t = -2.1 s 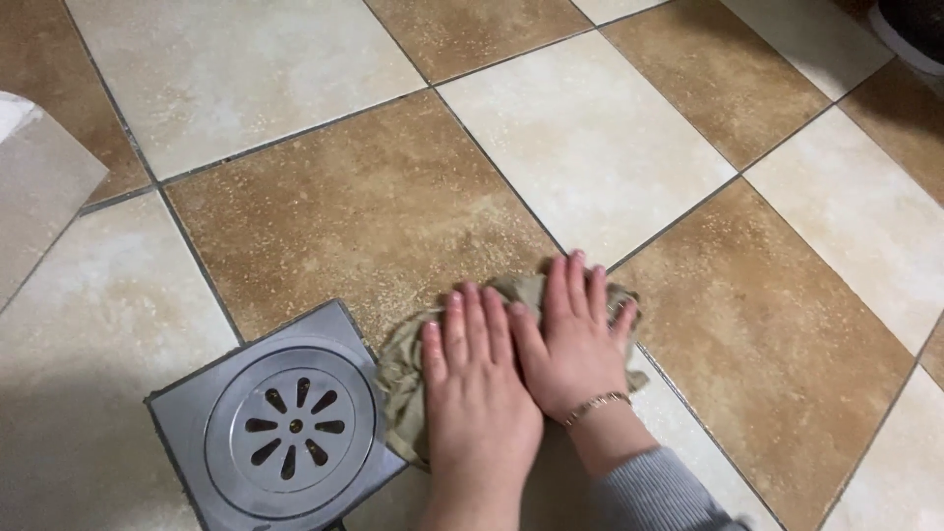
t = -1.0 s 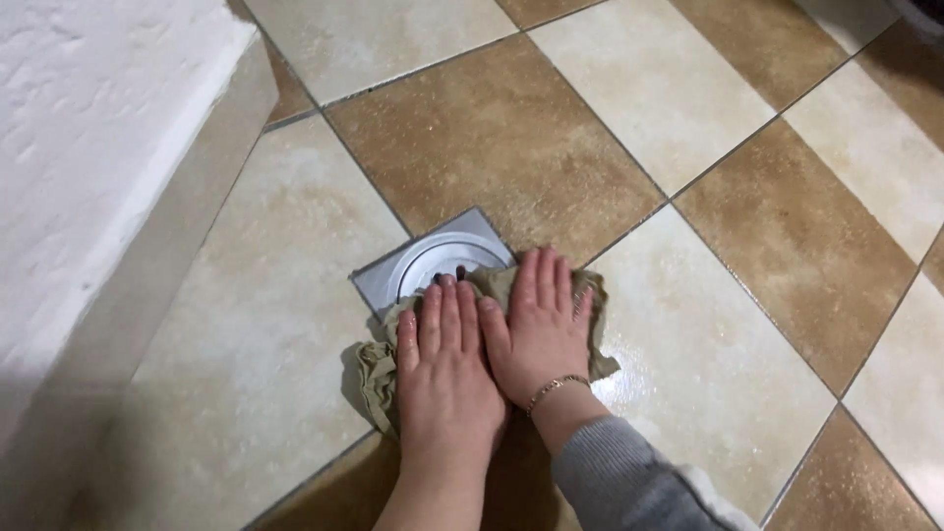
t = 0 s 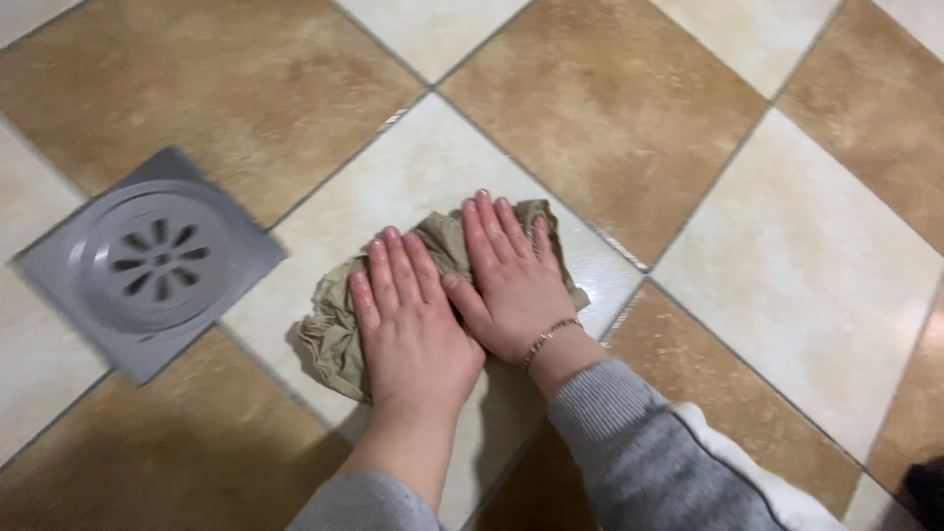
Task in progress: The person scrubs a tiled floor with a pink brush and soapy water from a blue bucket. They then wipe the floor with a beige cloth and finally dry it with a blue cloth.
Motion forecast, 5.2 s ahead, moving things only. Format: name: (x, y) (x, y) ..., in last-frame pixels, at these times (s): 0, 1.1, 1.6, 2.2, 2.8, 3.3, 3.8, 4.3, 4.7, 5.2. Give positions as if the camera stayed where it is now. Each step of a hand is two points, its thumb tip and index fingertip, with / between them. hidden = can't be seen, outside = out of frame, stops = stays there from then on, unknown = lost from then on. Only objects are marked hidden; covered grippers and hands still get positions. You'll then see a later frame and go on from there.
beige cloth: (435, 295) (773, 425) (693, 355) (569, 229) (380, 304) (472, 419) (598, 433) (525, 268) (391, 110) (196, 71)
left hand: (455, 296)/(414, 241) (784, 437)/(819, 388) (695, 360)/(738, 317) (574, 220)/(585, 169) (402, 333)/(362, 260) (514, 472)/(486, 371) (637, 512)/(631, 421) (532, 323)/(553, 261) (416, 147)/(440, 76) (224, 84)/(228, 20)
right hand: (443, 281)/(466, 207) (793, 438)/(860, 435) (701, 357)/(775, 353) (578, 213)/(641, 187) (383, 322)/(395, 240) (500, 478)/(505, 372) (624, 523)/(630, 436) (516, 336)/(546, 253) (392, 155)/(414, 73) (212, 114)/(207, 18)

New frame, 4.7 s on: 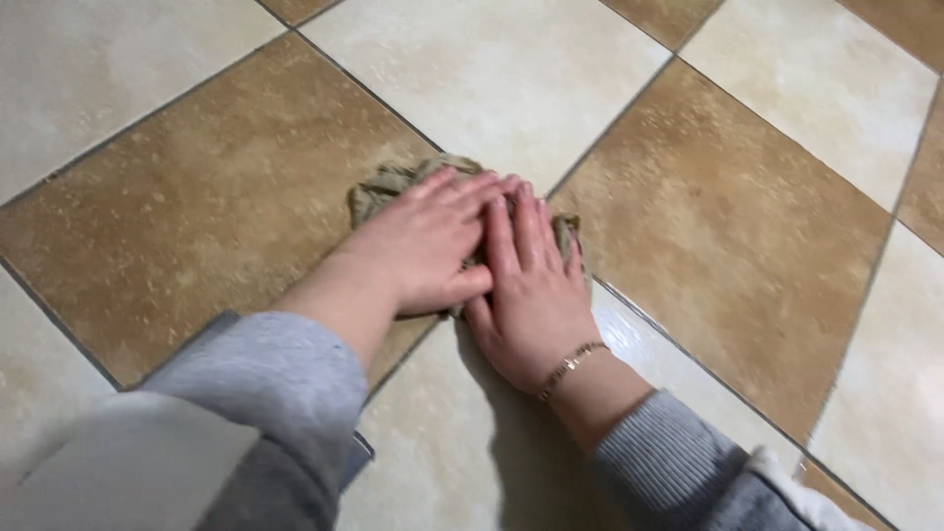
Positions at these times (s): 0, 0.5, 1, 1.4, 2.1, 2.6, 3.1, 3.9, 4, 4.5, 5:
beige cloth: (465, 233) (256, 202) (52, 353) (14, 467) outside outside outside hidden hidden hidden hidden
left hand: (493, 274)/(519, 193) (279, 214)/(285, 140) (51, 377)/(41, 272) (33, 491)/outside outside outside outside unknown
right hand: (468, 288)/(496, 197) (263, 247)/(264, 143) (57, 394)/(9, 286) (10, 512)/outside outside outside outside unknown

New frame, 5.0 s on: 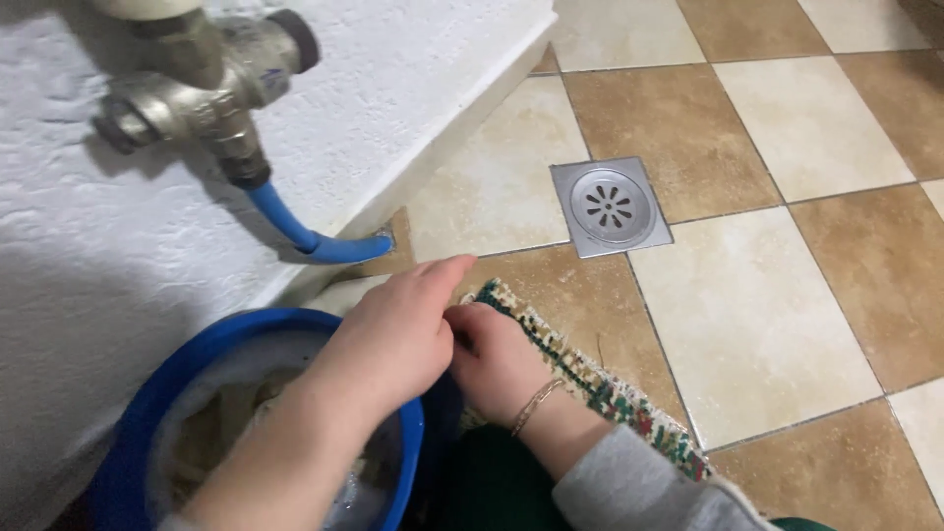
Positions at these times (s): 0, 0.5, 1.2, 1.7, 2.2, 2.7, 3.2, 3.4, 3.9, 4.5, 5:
blue cloth: (441, 401) (443, 364) (481, 308) (613, 198) (705, 258) (750, 332) (727, 351) (723, 349) (685, 305) (533, 236) (485, 213)
left hand: (433, 312)/(464, 262) (409, 333)/(416, 335) (500, 249)/(516, 264) (613, 80)/(620, 122) (748, 131)/(730, 129) (751, 424)/(782, 396) (700, 366)/(703, 371) (713, 364)/(709, 338) (681, 312)/(688, 261) (530, 250)/(520, 201) (484, 234)/(464, 189)
right hand: (436, 338)/(430, 333) (476, 305)/(470, 300) (516, 244)/(502, 252) (644, 123)/(627, 125) (697, 335)/(702, 351) (813, 306)/(752, 311) (767, 375)/(757, 369) (768, 363)/(791, 331) (683, 303)/(698, 266) (532, 234)/(544, 199) (488, 215)/(485, 178)

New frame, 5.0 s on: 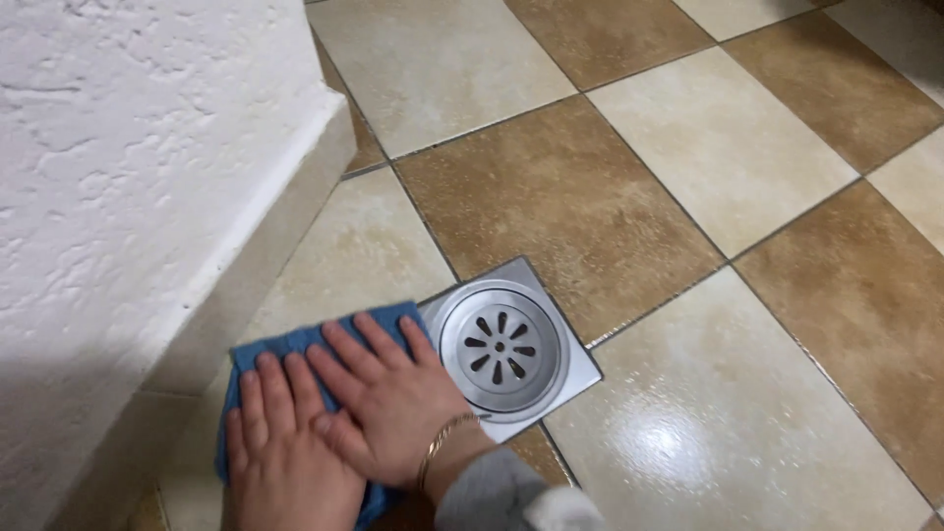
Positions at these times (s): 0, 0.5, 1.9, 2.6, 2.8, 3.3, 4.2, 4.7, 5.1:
blue cloth: (327, 401) (369, 272) (748, 291) outside outside outside (739, 473) (603, 484) (606, 374)
left hand: (344, 418)/(293, 361) (375, 268)/(342, 227) (765, 285)/(747, 242) outside outside outside (746, 486)/(750, 410) (607, 506)/(600, 424) (617, 378)/(602, 311)
right hand: (320, 425)/(311, 351) (367, 262)/(360, 215) (770, 282)/(767, 241) outside outside outside (725, 477)/(770, 424) (587, 507)/(630, 428) (608, 375)/(624, 312)

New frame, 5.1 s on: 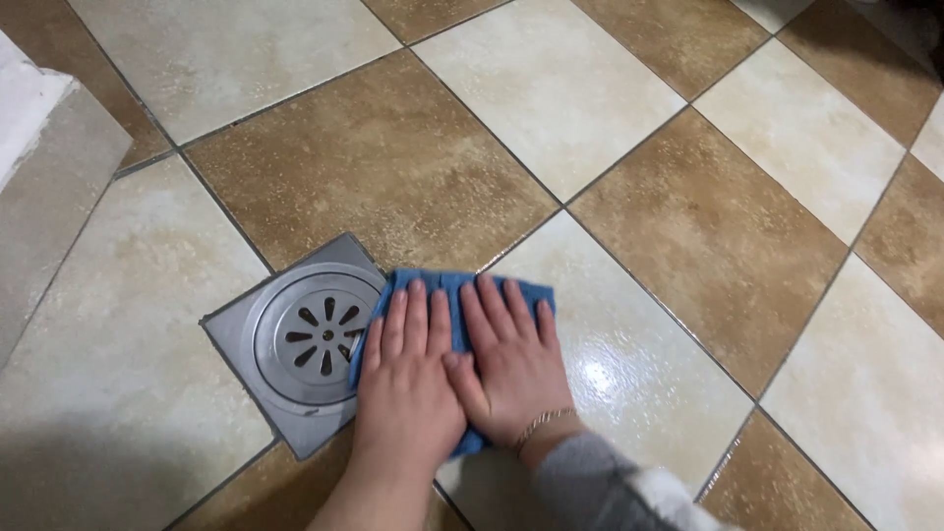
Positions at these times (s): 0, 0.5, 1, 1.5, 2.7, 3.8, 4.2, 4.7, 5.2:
blue cloth: (451, 354) (485, 204) (558, 279) (759, 475) outside (311, 504) (261, 389) (176, 362) (11, 488)
left hand: (467, 355)/(441, 291) (489, 195)/(471, 157) (564, 280)/(549, 233) (771, 486)/(764, 415) outside/(650, 500) (349, 519)/(300, 437) (283, 394)/(243, 322) (197, 366)/(144, 306) (75, 505)/outside
right hand: (449, 356)/(464, 287) (489, 194)/(492, 149) (565, 274)/(573, 223) (769, 480)/(786, 421) outside/(664, 501) outside/(313, 427) (238, 396)/(274, 309) (145, 359)/(175, 277) outside

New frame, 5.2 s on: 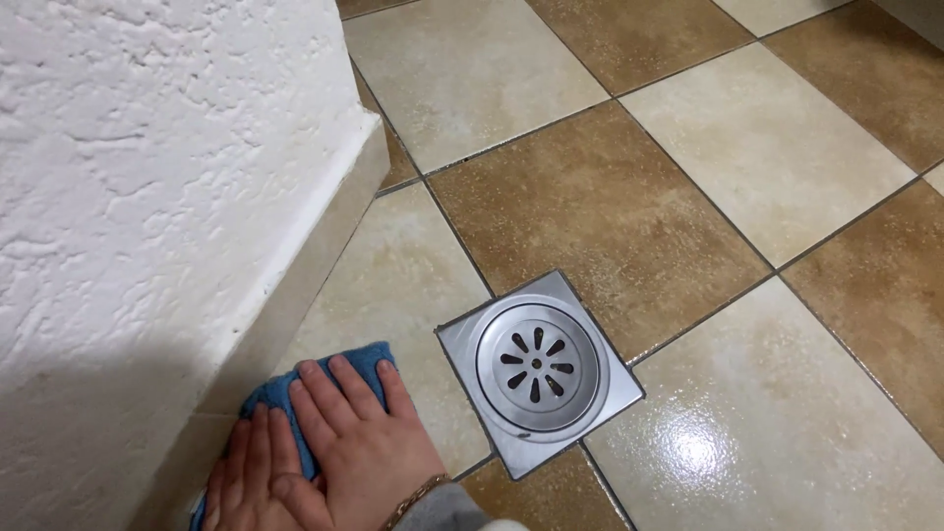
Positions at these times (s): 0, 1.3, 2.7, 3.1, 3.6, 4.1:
blue cloth: (298, 435) (539, 340) outside outside outside outside
left hand: (326, 461)/(280, 412) (544, 344)/(532, 287) outside/(675, 506) outside/(505, 506) outside/(674, 520) outside/(939, 522)
right hand: (281, 480)/(294, 387) (542, 331)/(564, 274) outside/(694, 502) outside/(531, 493) outside/(712, 508) outside

